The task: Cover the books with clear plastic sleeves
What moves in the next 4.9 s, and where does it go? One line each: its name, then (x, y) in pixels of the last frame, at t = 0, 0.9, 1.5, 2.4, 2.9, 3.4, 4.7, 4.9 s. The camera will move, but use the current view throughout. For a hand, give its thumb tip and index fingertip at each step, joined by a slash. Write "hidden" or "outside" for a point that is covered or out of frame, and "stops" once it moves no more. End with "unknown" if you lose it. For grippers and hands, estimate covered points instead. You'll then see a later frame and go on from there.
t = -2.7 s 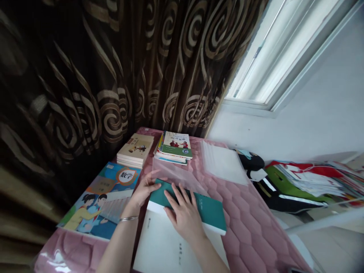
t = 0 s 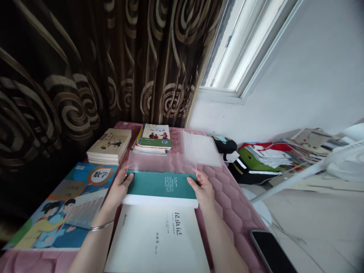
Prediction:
book with teal cover: (159, 216) (160, 214) (160, 212) (159, 211) (160, 210) stops
right hand: (188, 177)/(190, 170) (188, 178)/(187, 179) (187, 178)/(186, 181) (186, 178)/(188, 184) (186, 178)/(190, 186) (186, 178)/(187, 183) stops

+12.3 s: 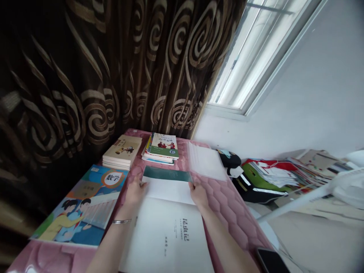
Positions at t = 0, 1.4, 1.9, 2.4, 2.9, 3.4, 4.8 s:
left hand: (145, 183)/(141, 175) (167, 200)/(167, 189) (164, 178)/(162, 169) (154, 177)/(153, 167) (157, 176)/(152, 167) (177, 181)/(174, 172) (161, 177)/(156, 168)

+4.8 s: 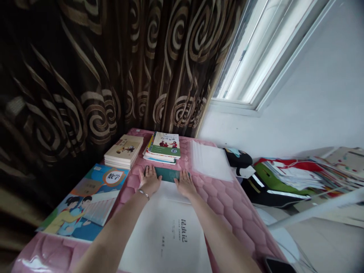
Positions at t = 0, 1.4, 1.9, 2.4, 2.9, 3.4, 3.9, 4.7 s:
book with teal cover: (167, 214) (165, 216) (167, 219) (167, 220) (168, 219) (168, 224) (174, 231) (167, 227)
clear plastic book sleeve: (167, 174) (169, 175) (168, 175) (169, 176) (169, 175) (170, 178) (173, 188) (173, 188)
left hand: (161, 176)/(156, 167) (156, 176)/(154, 167) (156, 176)/(153, 167) (156, 176)/(154, 167) (156, 176)/(153, 167) (158, 179)/(155, 170) (159, 190)/(155, 178) (148, 204)/(147, 192)
right hand: (175, 178)/(181, 171) (171, 215)/(170, 200) outside outside/(144, 271) (158, 272)/(149, 257) outside/(158, 272) outside (148, 187)/(156, 180)

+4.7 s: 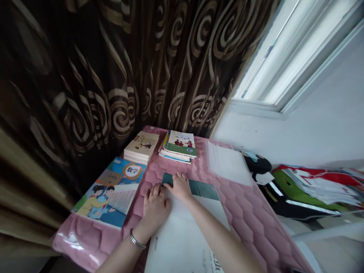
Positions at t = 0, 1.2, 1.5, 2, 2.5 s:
right hand: (165, 183)/(172, 177) (164, 170)/(168, 173) (162, 184)/(167, 174) (165, 171)/(168, 172) (200, 197)/(202, 189)

